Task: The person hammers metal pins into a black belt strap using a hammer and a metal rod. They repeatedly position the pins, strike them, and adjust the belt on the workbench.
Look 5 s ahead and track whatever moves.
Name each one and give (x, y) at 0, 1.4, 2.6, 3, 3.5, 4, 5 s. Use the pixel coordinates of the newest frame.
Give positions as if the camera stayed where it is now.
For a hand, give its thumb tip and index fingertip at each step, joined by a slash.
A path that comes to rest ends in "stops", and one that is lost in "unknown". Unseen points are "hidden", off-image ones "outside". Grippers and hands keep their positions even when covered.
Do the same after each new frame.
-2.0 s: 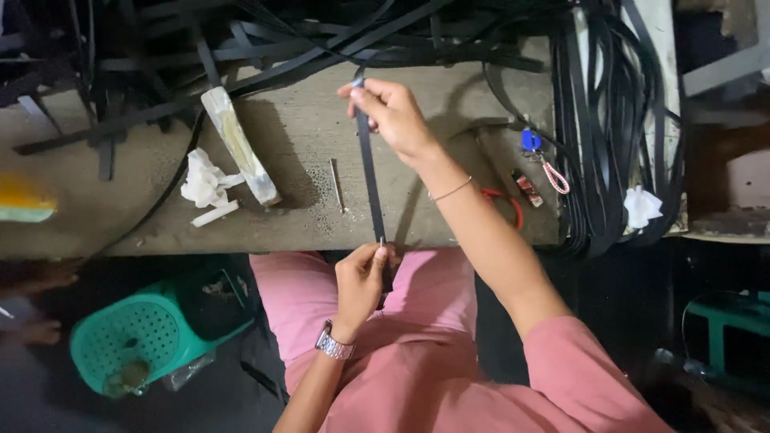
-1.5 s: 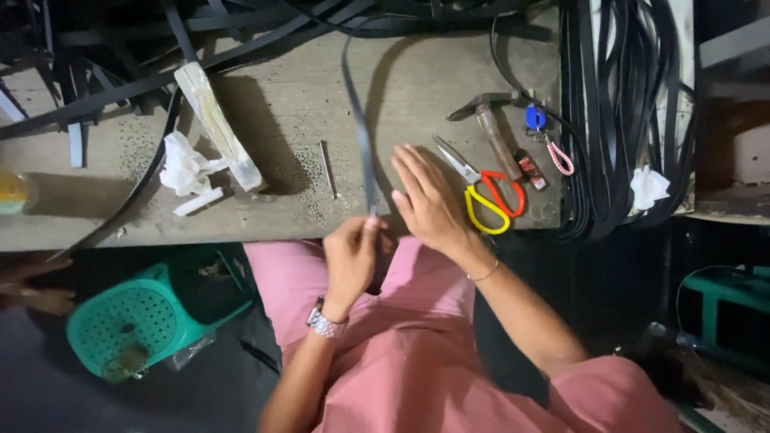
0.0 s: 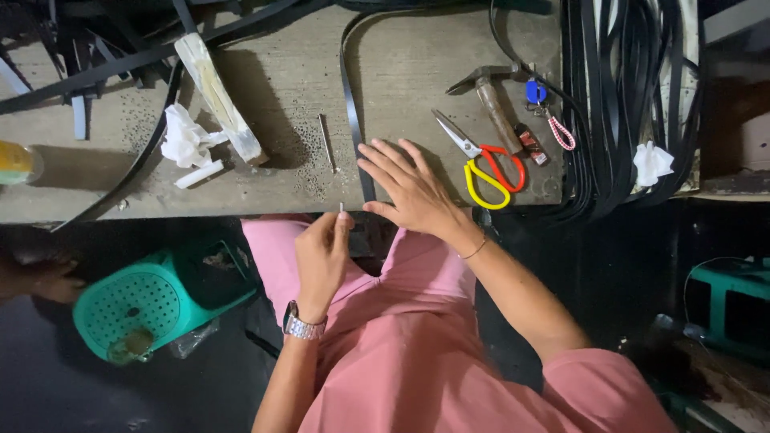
black belt strap: (355, 126) (362, 91) (363, 94) (364, 104) (363, 111) (362, 113) (363, 119)
thin metal punch rod: (342, 212) (330, 175) (343, 162) (348, 154) (356, 156) (360, 158) (371, 166)
left hand: (342, 214)/(354, 226) (340, 171)/(356, 182) (339, 153)/(346, 151) (335, 142)/(349, 135) (350, 147)/(358, 146) (358, 151)/(367, 151) (368, 167)/(377, 168)
right hand: (358, 208)/(355, 161) (363, 199)/(353, 150) (369, 201)/(363, 137) (368, 202)/(364, 139) (372, 205)/(362, 140) (373, 205)/(361, 137) (490, 115)/(504, 99)

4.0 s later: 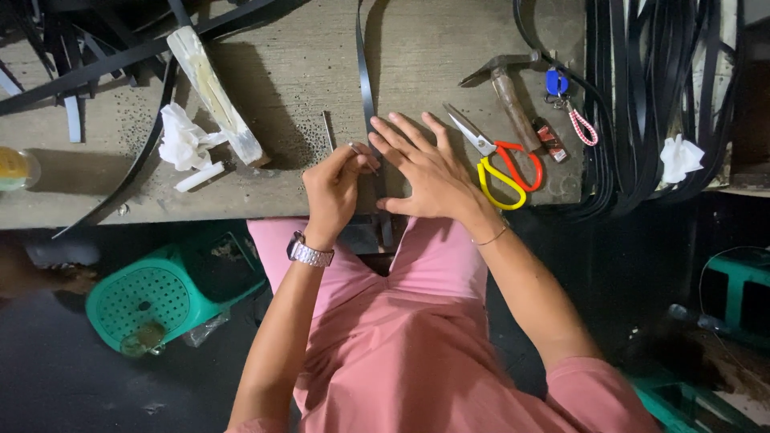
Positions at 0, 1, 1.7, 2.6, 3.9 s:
wooden-handled hammer: (509, 94) (509, 93) (420, 177) (472, 123) (469, 98)
thin metal punch rod: (365, 159) (377, 166) (377, 170) (381, 163) (361, 144)
left hand: (363, 151)/(372, 151) (374, 167)/(383, 168) (376, 171)/(381, 173) (378, 168)/(382, 169) (365, 147)/(373, 150)
right hand: (380, 206)/(366, 135) (504, 108)/(520, 90) (424, 198)/(433, 168) (464, 135)/(482, 112) (380, 188)/(378, 153)

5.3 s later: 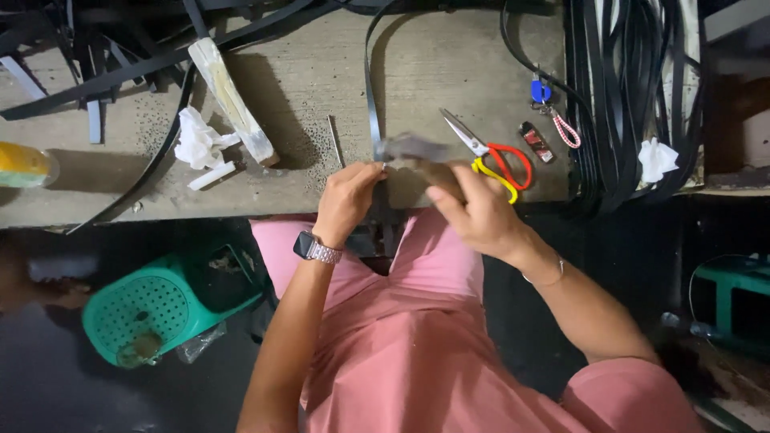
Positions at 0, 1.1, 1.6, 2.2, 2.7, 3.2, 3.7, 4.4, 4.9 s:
wooden-handled hammer: (433, 168) (432, 131) (432, 131) (431, 129) (439, 157) (431, 167) (453, 106) stops
thin metal punch rod: (384, 168) (353, 146) (364, 151) (374, 159) (382, 163) (383, 165) (377, 157) (369, 153) (371, 154)
left hand: (378, 172)/(386, 173) (356, 145)/(366, 148) (367, 152)/(375, 156) (374, 163)/(378, 165) (382, 167)/(386, 169) (381, 169)/(384, 170) (379, 160)/(381, 160) (373, 156)/(379, 157) (371, 156)/(380, 156)
right hand: (434, 191)/(443, 169) (383, 187)/(382, 156) (381, 195)/(383, 163) (415, 159)/(430, 126) (434, 183)/(445, 161) (432, 187)/(437, 158) (396, 161)/(395, 133) (378, 200)/(383, 162) (382, 200)/(385, 166)

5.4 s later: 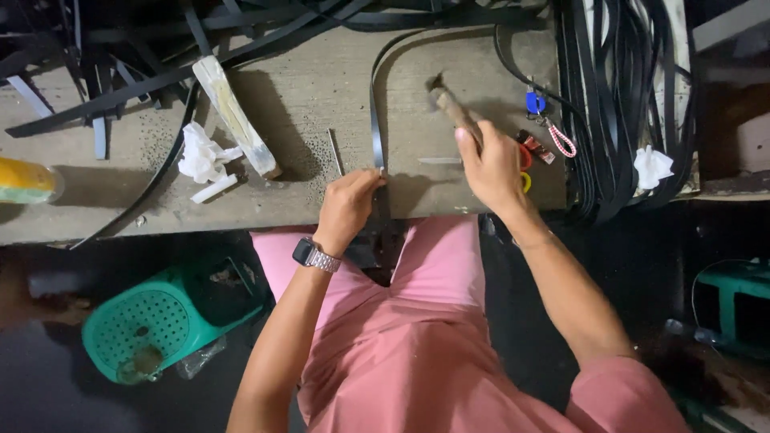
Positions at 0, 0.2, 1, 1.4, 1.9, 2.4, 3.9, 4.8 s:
wooden-handled hammer: (455, 113) (420, 177) (452, 105) (455, 106) (455, 106) (455, 106) (453, 111) (449, 118)
thin metal punch rod: (381, 173) (382, 175) (381, 170) (352, 151) (368, 162) (373, 165) (384, 170) (372, 164)
left hand: (377, 176)/(385, 177) (377, 179)/(384, 180) (378, 176)/(380, 181) (357, 154)/(365, 159) (373, 168)/(377, 173) (376, 170)/(379, 169) (380, 176)/(385, 177) (375, 170)/(380, 172)
right hand: (459, 135)/(472, 138) (436, 202)/(444, 199) (457, 124)/(468, 107) (385, 194)/(385, 172) (383, 206)/(382, 173) (383, 207)/(384, 177) (461, 133)/(469, 121) (381, 215)/(384, 169)

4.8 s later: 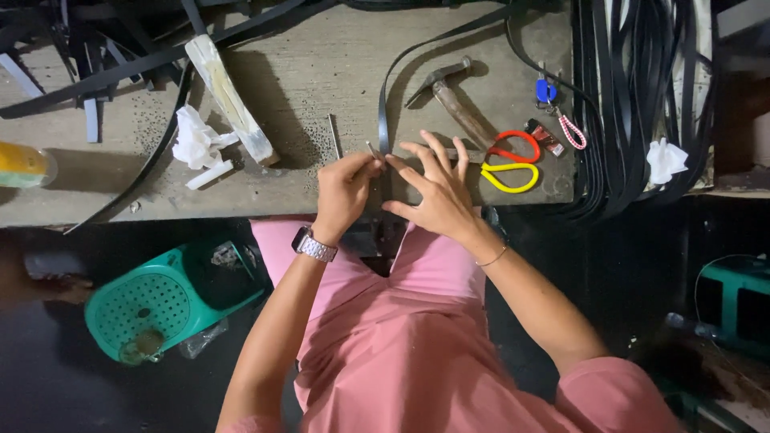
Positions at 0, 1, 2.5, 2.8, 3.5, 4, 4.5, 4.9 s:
wooden-handled hammer: (456, 106) (449, 119) (461, 106) (461, 106) (461, 104) (423, 169) (465, 107) (469, 102)
thin metal punch rod: (374, 153) (388, 163) (367, 149) (371, 150) (382, 160) (384, 164) (385, 161) (384, 157)
right hand: (383, 205)/(387, 158) (458, 143)/(467, 133) (381, 201)/(385, 157) (379, 201)/(385, 157) (462, 129)/(479, 109) (437, 192)/(447, 184) (469, 134)/(483, 124) (388, 186)/(383, 144)

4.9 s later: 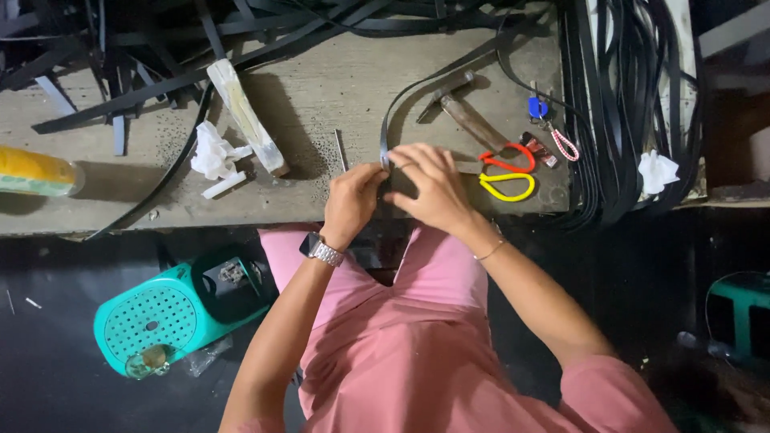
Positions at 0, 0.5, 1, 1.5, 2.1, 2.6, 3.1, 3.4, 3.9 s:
wooden-handled hammer: (466, 117) (466, 117) (466, 117) (459, 115) (427, 173) (473, 134) (466, 118) stops
thin metal punch rod: (386, 167) (370, 162) (377, 164) (384, 170) (390, 172) (390, 169) (385, 168) (365, 156) (379, 158)
left hand: (383, 172)/(387, 174) (379, 168)/(382, 174) (380, 169)/(385, 170) (376, 175)/(385, 177) (382, 180)/(388, 178) (383, 176)/(389, 176) (383, 170)/(387, 171) (372, 157)/(378, 160) (382, 164)/(386, 167)
right hand: (390, 195)/(386, 155) (386, 212)/(386, 169) (386, 213)/(386, 170) (448, 147)/(469, 116) (439, 199)/(448, 184) (476, 157)/(483, 146) (382, 199)/(386, 159) (384, 203)/(389, 164) (386, 210)/(390, 167)

